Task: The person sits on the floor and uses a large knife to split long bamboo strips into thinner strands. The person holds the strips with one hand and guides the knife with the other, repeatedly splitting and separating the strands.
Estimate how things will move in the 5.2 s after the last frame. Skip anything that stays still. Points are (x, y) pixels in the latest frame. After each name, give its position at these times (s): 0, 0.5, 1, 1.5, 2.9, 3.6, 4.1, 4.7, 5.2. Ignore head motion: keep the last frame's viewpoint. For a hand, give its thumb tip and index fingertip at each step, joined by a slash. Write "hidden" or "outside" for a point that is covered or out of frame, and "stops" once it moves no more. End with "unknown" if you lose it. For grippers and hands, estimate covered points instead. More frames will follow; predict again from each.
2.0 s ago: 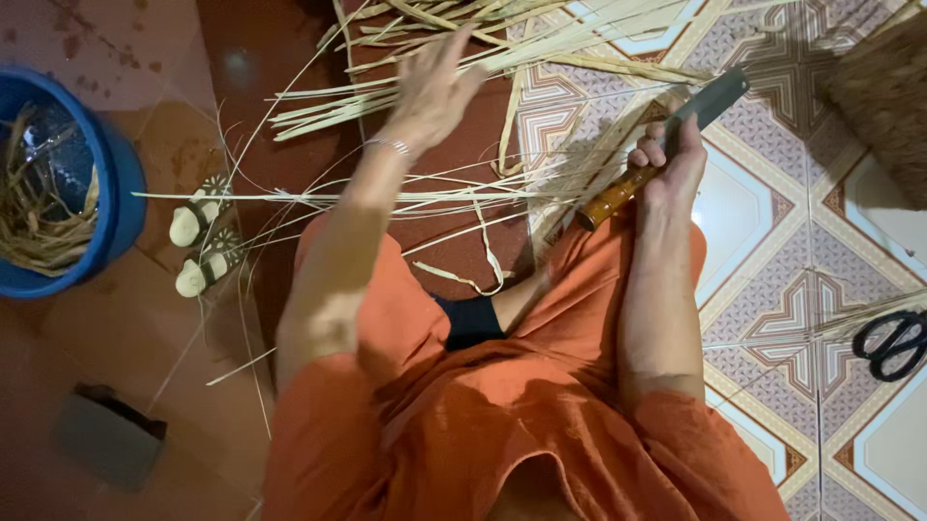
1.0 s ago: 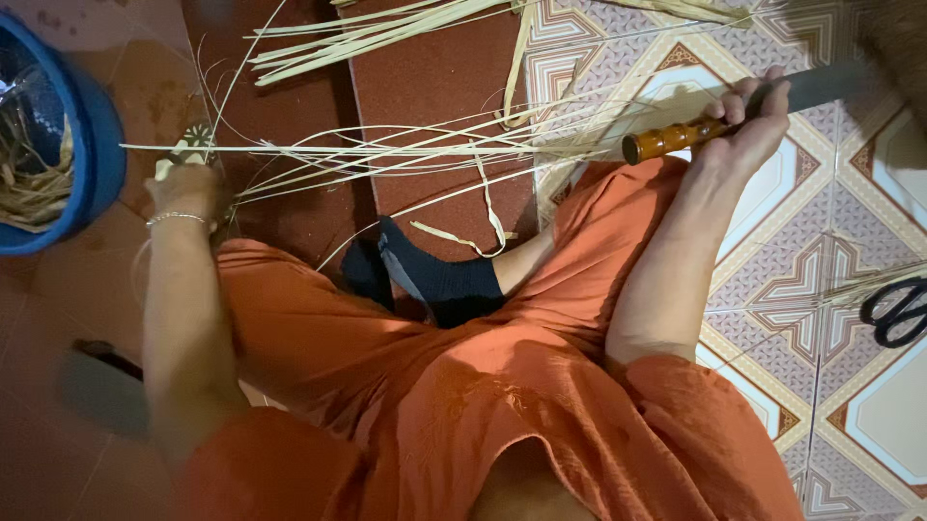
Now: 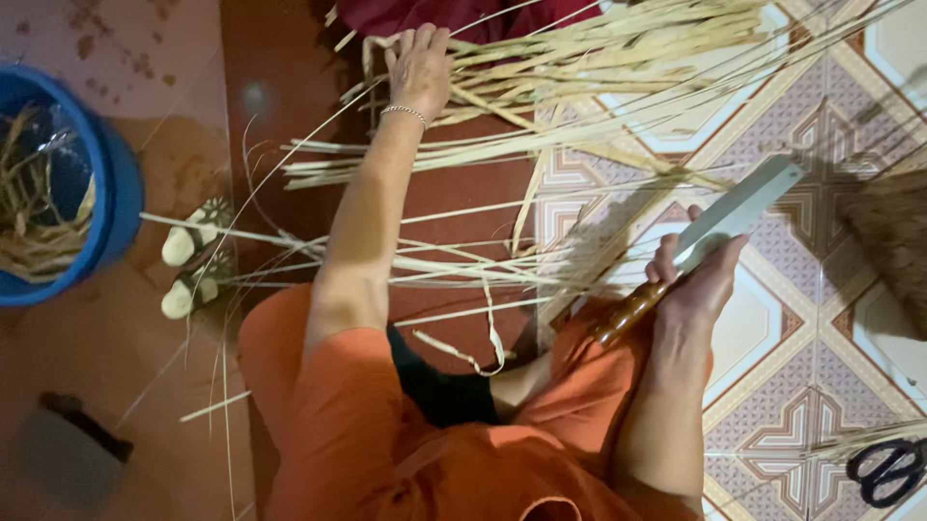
large knife with wooden handle: (698, 249) (702, 240) (797, 223) (790, 216) (663, 243) (552, 271) (554, 285) (598, 264) (566, 257)
long pale bamboo strip: (485, 17) (533, 6) (646, 126) (476, 156) (483, 165) (483, 193) (483, 193) (523, 209) (542, 146)
bunch of thin split bamboo strands: (435, 269) (435, 269) (435, 269) (435, 269) (435, 269) (435, 269) (430, 249) (450, 281) (450, 281)
left hand: (445, 62)/(442, 34) (459, 49)/(464, 58) (450, 141)/(460, 141) (357, 178)/(358, 176) (158, 216)/(160, 207) (471, 302)/(471, 216) (457, 241)/(461, 238) (503, 234)/(494, 221) (489, 167)/(489, 168)
right hand: (749, 239)/(693, 213) (746, 236)/(696, 207) (851, 245)/(780, 177) (861, 212)/(780, 165) (721, 205)/(645, 187) (573, 242)/(534, 251) (577, 254)/(540, 267) (629, 246)/(583, 237) (601, 239)/(561, 239)

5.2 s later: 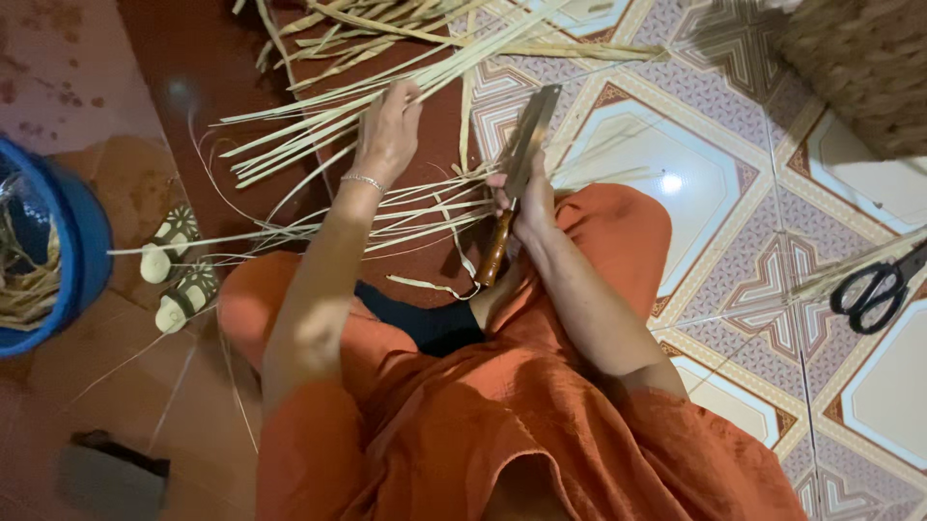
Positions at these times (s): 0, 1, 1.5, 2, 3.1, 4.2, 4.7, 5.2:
large knife with wooden handle: (517, 181) (529, 170) (410, 233) (446, 217) (698, 119) (433, 248) stops
long pale bamboo strip: (456, 65) (426, 73) (474, 131) (488, 163) (480, 187) (493, 174) (520, 191) (501, 180)
left hand: (412, 101)/(413, 104) (372, 116)/(374, 113) (376, 194)/(378, 189) (369, 231)/(369, 226) (300, 277)/(306, 276) (403, 209)/(403, 210) (400, 227)/(388, 234) (399, 234)/(389, 237)
right hand: (545, 153)/(508, 164) (527, 167)/(527, 163) (412, 231)/(408, 189) (453, 220)/(465, 189) (710, 107)/(739, 76) (440, 248)/(439, 208) (443, 250)/(440, 223) (440, 246)/(446, 227)

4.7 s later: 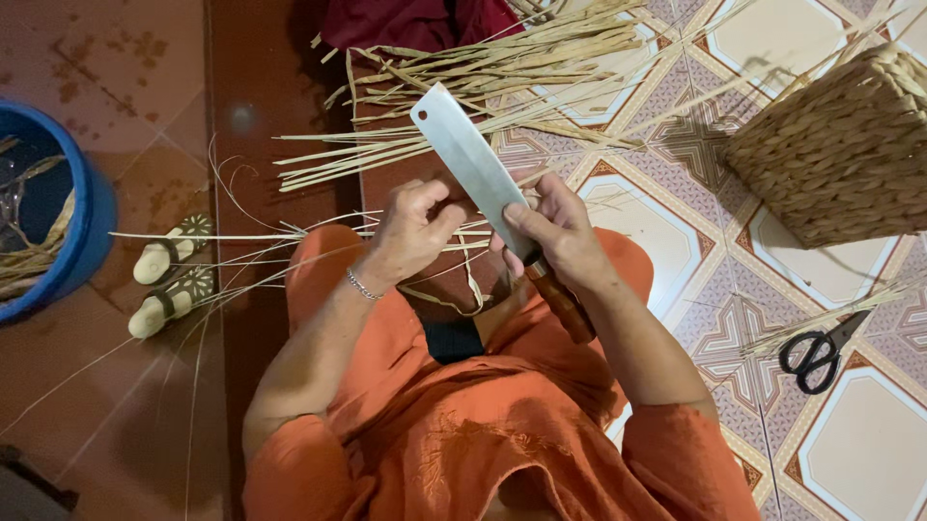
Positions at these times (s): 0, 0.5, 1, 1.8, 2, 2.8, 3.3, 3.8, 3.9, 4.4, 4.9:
large knife with wooden handle: (501, 211) (498, 214) (519, 197) (586, 160) (622, 153) (689, 131) (650, 140) (605, 179) (579, 181) (612, 175) (569, 232)
long pale bamboo strip: (579, 159) (566, 152) (581, 145) (563, 160) (549, 172) (559, 161) (552, 166) (527, 135) (522, 157) (545, 151) (324, 32)
left hand: (459, 206)/(447, 211) (458, 210)/(448, 214) (456, 218)/(457, 218) (422, 229)/(424, 230) (405, 235)/(408, 236) (377, 228)/(384, 208) (450, 200)/(452, 201) (446, 166)/(447, 164) (461, 175)/(461, 169) (432, 189)/(444, 171) (253, 39)/(291, 38)
right hand: (511, 207)/(507, 190) (507, 206)/(509, 197) (528, 193)/(530, 184) (591, 161)/(595, 156) (623, 149)/(629, 145) (693, 125)/(701, 126) (652, 142)/(659, 140) (621, 171)/(617, 142) (587, 180)/(577, 146) (618, 169)/(611, 132) (574, 203)/(559, 184)

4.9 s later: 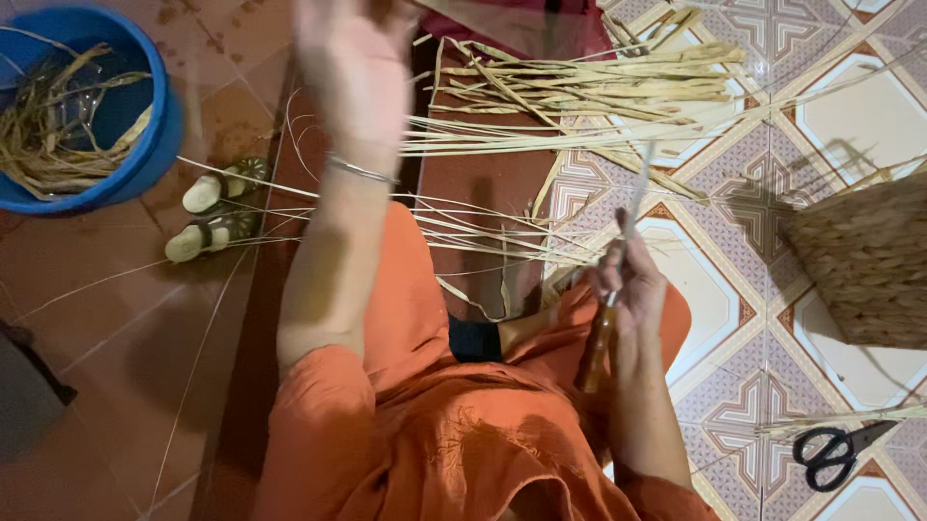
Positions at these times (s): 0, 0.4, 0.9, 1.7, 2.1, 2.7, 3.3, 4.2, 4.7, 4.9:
large knife with wooden handle: (620, 265) (677, 281) (561, 205) (592, 198) (645, 191) (565, 208) (640, 194) (735, 201) (864, 256) outside
long pale bamboo strip: (471, 14) (529, 176) (539, 165) (526, 195) (531, 197) (580, 178) (535, 193) (610, 195) (688, 212) (703, 209)
left hand: (405, 5)/(439, 12) (557, 152)/(557, 149) (513, 182)/(503, 188) (461, 224)/(459, 226) (412, 233)/(417, 235) (497, 211)/(496, 206) (437, 219)/(439, 220) (464, 233)/(471, 206) (496, 187)/(499, 186) (494, 169)/(496, 169)
right hand: (634, 239)/(621, 216) (698, 258)/(691, 230) (570, 202)/(564, 162) (595, 191)/(598, 171) (655, 183)/(659, 167) (573, 203)/(581, 184) (649, 189)/(657, 171) (747, 198)/(760, 186) (875, 264)/(892, 245) outside

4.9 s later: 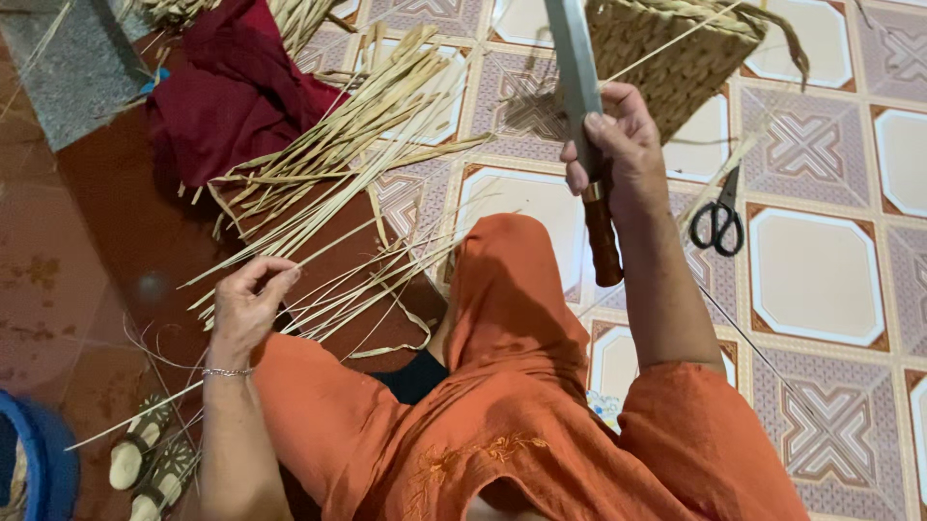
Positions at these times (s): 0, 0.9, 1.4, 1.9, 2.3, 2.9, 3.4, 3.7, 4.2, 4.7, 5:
large knife with wooden handle: (585, 119) (497, 230) (525, 227) (547, 213) (579, 199) (617, 194) (685, 202) (687, 199) (601, 216) (625, 204) (559, 187)
long pale bamboo strip: (435, 185) (494, 192) (481, 230) (475, 230) (462, 220) (430, 220) (271, 231) (106, 299) (64, 221) (104, 250) (126, 265)
left hand: (293, 275)/(295, 273) (430, 226)/(433, 227) (424, 255)/(427, 258) (409, 257)/(411, 258) (369, 250)/(370, 252) (324, 247)/(324, 245) (232, 241)/(227, 239) (70, 216)/(75, 221) (20, 230)/(22, 230) (25, 246)/(15, 246) (60, 294)/(44, 294)
right hand: (594, 118)/(596, 95) (504, 224)/(490, 198) (529, 224)/(529, 214) (552, 211)/(554, 201) (584, 196)/(589, 188) (625, 189)/(628, 182) (692, 189)/(692, 183) (701, 184)/(692, 185) (610, 200)/(602, 189) (636, 185)/(623, 177) (570, 162)/(560, 156)

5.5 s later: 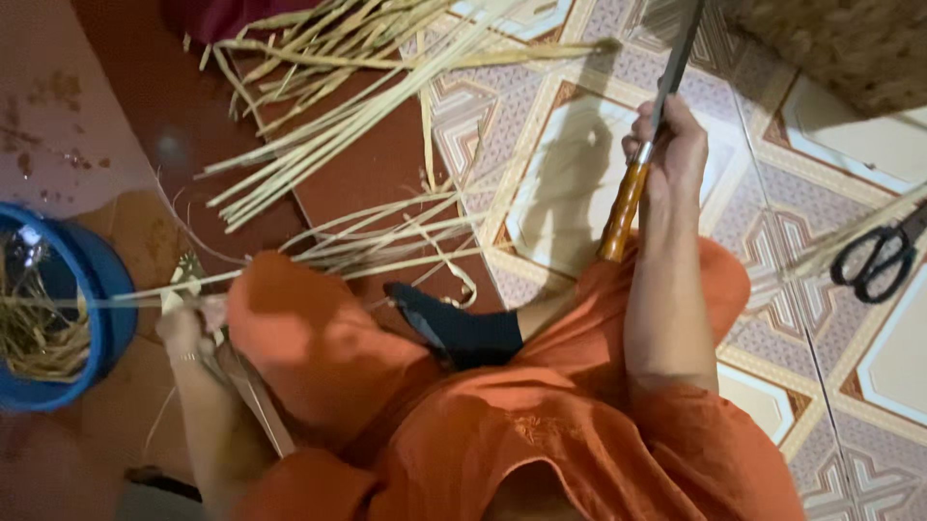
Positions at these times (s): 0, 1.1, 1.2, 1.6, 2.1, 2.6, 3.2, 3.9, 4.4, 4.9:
large knife with wooden handle: (656, 123) (623, 90) (622, 96) (632, 116) (653, 180) (633, 301) (756, 333) (748, 267) (585, 315) (627, 303)
long pale bamboo strip: hidden (449, 13) (449, 11) outside (479, 37) (514, 275) (752, 299) (715, 241) (703, 232) (694, 247)
left hand: (188, 290)/(190, 282) (414, 43)/(409, 40) (415, 40)/(412, 36) (415, 4)/(416, 1) (454, 1)/outside (510, 257)/(504, 263) (476, 320)/(479, 313) (522, 303)/(535, 290) (529, 288)/(539, 278) (505, 320)/(520, 308)
right hand: (675, 95)/(660, 98) (633, 69)/(625, 58) (634, 70)/(626, 62) (647, 87)/(640, 71) (675, 150)/(664, 123) (646, 315)/(638, 217) (775, 362)/(781, 275) (743, 281)/(742, 199) (599, 315)/(593, 277) (639, 304)/(644, 268)

